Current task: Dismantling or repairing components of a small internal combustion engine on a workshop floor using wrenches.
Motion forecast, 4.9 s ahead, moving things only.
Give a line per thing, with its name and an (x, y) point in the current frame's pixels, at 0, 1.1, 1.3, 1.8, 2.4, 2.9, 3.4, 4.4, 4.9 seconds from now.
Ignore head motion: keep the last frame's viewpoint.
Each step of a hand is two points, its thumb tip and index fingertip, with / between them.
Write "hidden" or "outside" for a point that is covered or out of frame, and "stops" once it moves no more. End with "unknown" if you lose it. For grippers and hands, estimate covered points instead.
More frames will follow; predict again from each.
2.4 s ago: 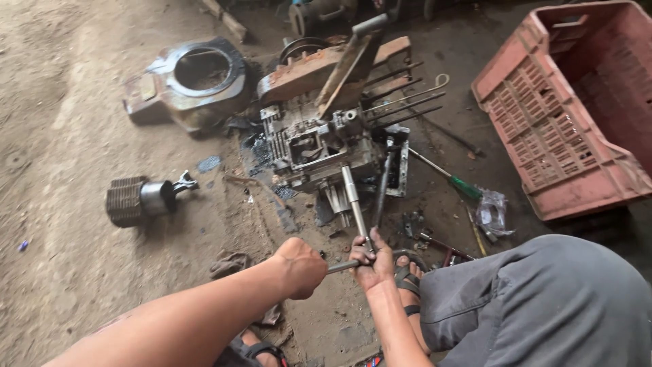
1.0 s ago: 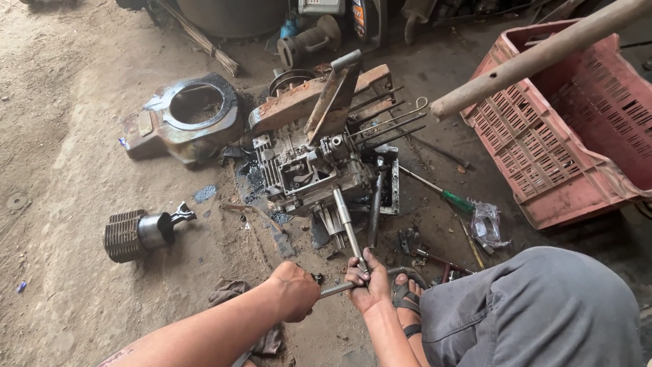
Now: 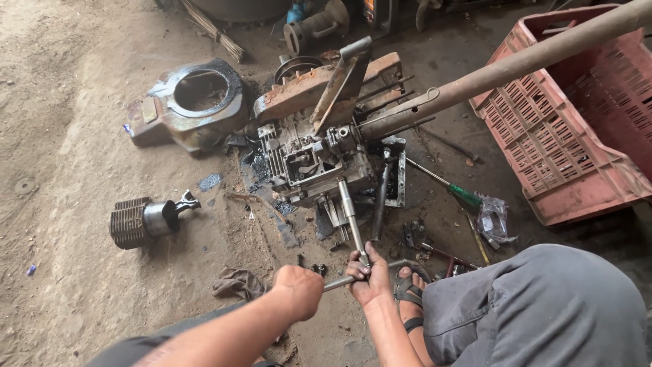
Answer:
steel sliding T-handle socket wrench: (356, 234) (356, 248) (355, 246) (354, 251) (380, 249) (364, 244) (385, 272) (336, 255) (333, 250)
left hand: (306, 301)/(300, 300) (316, 291)/(314, 304) (317, 294)/(313, 304) (319, 294)/(312, 301) (367, 274)/(354, 272) (386, 284)/(371, 273) (376, 318)/(365, 319) (297, 323)/(291, 327) (305, 317)/(286, 320)
right hand: (370, 243)/(361, 251) (401, 245)/(400, 261) (415, 255)/(400, 261) (400, 260)/(399, 263) (473, 240)/(462, 250) (397, 262)/(398, 273) (384, 278)/(384, 262) (346, 264)/(330, 255) (342, 261)/(327, 249)

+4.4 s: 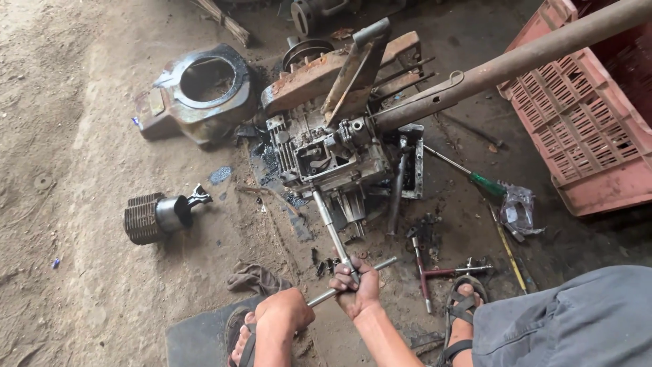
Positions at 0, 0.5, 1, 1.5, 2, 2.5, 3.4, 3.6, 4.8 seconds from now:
steel sliding T-handle socket wrench: (339, 249) (336, 244) (333, 247) (335, 252) (333, 252) (327, 252) (346, 270) (329, 256) (321, 252)
left hand: (299, 318)/(294, 322) (307, 313)/(288, 316) (298, 310)/(286, 305) (293, 298)/(284, 291) (296, 300)/(293, 289) (318, 277)/(310, 274) (327, 327)/(312, 309) (321, 324)/(314, 312) (297, 302)/(294, 294)
right hand: (350, 258)/(333, 248) (346, 255)/(330, 242) (343, 261)/(335, 257) (373, 253)/(363, 258) (393, 259)/(390, 272) (340, 277)/(339, 285) (358, 270)/(349, 270) (339, 265)/(331, 262) (345, 256)/(335, 263)

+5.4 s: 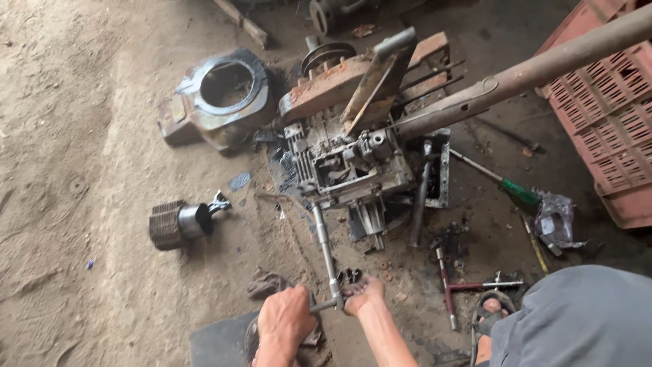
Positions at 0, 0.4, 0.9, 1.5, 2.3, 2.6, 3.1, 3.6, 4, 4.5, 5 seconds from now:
steel sliding T-handle socket wrench: (329, 267) (330, 267) (331, 267) (327, 267) (339, 264) (331, 263) (360, 264) (356, 256) (354, 251) (347, 249) (341, 250)
left hand: (300, 314)/(297, 310) (303, 314)/(295, 308) (303, 316)/(299, 318) (300, 315)/(292, 315) (348, 300)/(344, 284) (330, 310)/(329, 296) (346, 322)/(334, 315) (343, 309)/(331, 306) (337, 305)/(325, 301) (328, 298)/(315, 296) (319, 300)/(306, 294)
right hand: (365, 275)/(367, 284) (364, 278)/(367, 286) (365, 278)/(369, 286) (363, 280)/(369, 288) (379, 307)/(383, 315) (331, 280)/(334, 268) (369, 268)/(362, 264) (366, 265)/(354, 260) (363, 263)/(355, 259) (358, 255)/(355, 257) (357, 259)/(348, 261)

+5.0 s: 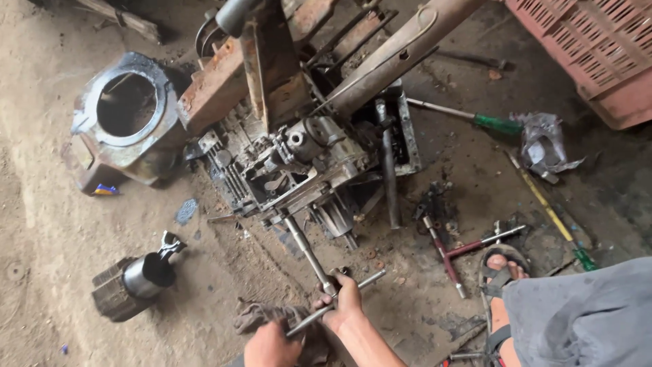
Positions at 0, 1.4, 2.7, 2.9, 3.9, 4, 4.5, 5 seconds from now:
steel sliding T-handle socket wrench: (316, 267) (324, 266) (323, 262) (316, 268) (315, 266) (317, 268) (324, 272) (329, 281)
left hand: (305, 335)/(291, 329) (304, 331)/(292, 333) (303, 321)/(283, 313) (305, 322)/(287, 315) (306, 314)/(294, 301) (305, 313)/(294, 302) (312, 323)/(306, 312) (309, 253)/(315, 250)
right hand: (335, 273)/(326, 279) (391, 262)/(379, 267) (378, 256)/(369, 265) (388, 255)/(379, 265) (375, 262)/(372, 272) (374, 263)/(373, 272) (338, 271)/(329, 268) (343, 294)/(335, 290)

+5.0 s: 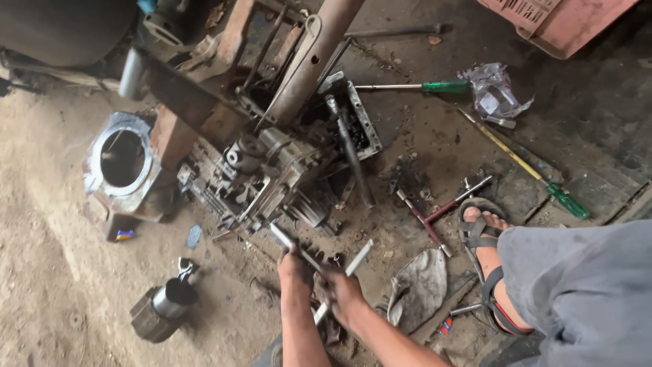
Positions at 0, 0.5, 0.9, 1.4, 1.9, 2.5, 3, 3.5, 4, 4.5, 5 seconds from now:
steel sliding T-handle socket wrench: (314, 264) (315, 267) (308, 255) (306, 261) (312, 238) (309, 245) (308, 251) (303, 250) stops
left hand: (291, 244)/(298, 241) (297, 241)/(296, 240) (291, 239)/(290, 239) (164, 332)/(157, 329) (242, 350)/(228, 321) (313, 297)/(299, 305) (304, 299)/(294, 303) (304, 299)/(292, 309) (300, 295)/(288, 304) (297, 294)/(286, 309) (300, 297)/(291, 310)
right hand: (326, 272)/(320, 270) (327, 270)/(324, 275) (321, 262)/(314, 264) (332, 241)/(335, 248) (327, 241)/(323, 241) (324, 244)/(319, 247) (361, 232)/(350, 239) (360, 233)/(351, 238) (365, 236)/(346, 240) (364, 235)/(348, 240) (364, 239)/(345, 245)

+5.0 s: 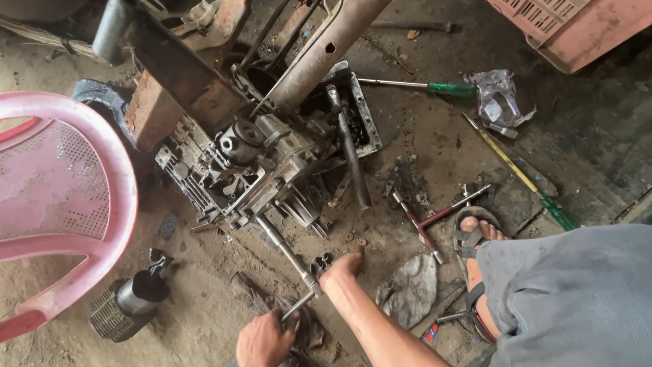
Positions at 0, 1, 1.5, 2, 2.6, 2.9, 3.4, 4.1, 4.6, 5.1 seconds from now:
steel sliding T-handle socket wrench: (293, 261) (297, 266) (298, 268) (288, 268) (291, 265) (288, 269) (292, 268) (296, 275) (294, 273) (299, 266)
left hand: (294, 313)/(282, 325) (297, 318)/(279, 326) (299, 320)/(284, 320) (288, 319)/(277, 312) (281, 314)/(273, 304) (291, 310)/(273, 315) (303, 277)/(304, 287) (302, 277)/(301, 284) (279, 352)/(263, 354) (279, 348)/(272, 348)
right hand: (360, 253)/(339, 256) (313, 263)/(305, 268) (337, 251)/(331, 259) (357, 254)/(344, 260) (354, 251)/(349, 254) (338, 271)/(331, 273) (335, 277)/(321, 285) (341, 275)/(325, 280) (328, 280)/(317, 280) (328, 279)/(319, 277)

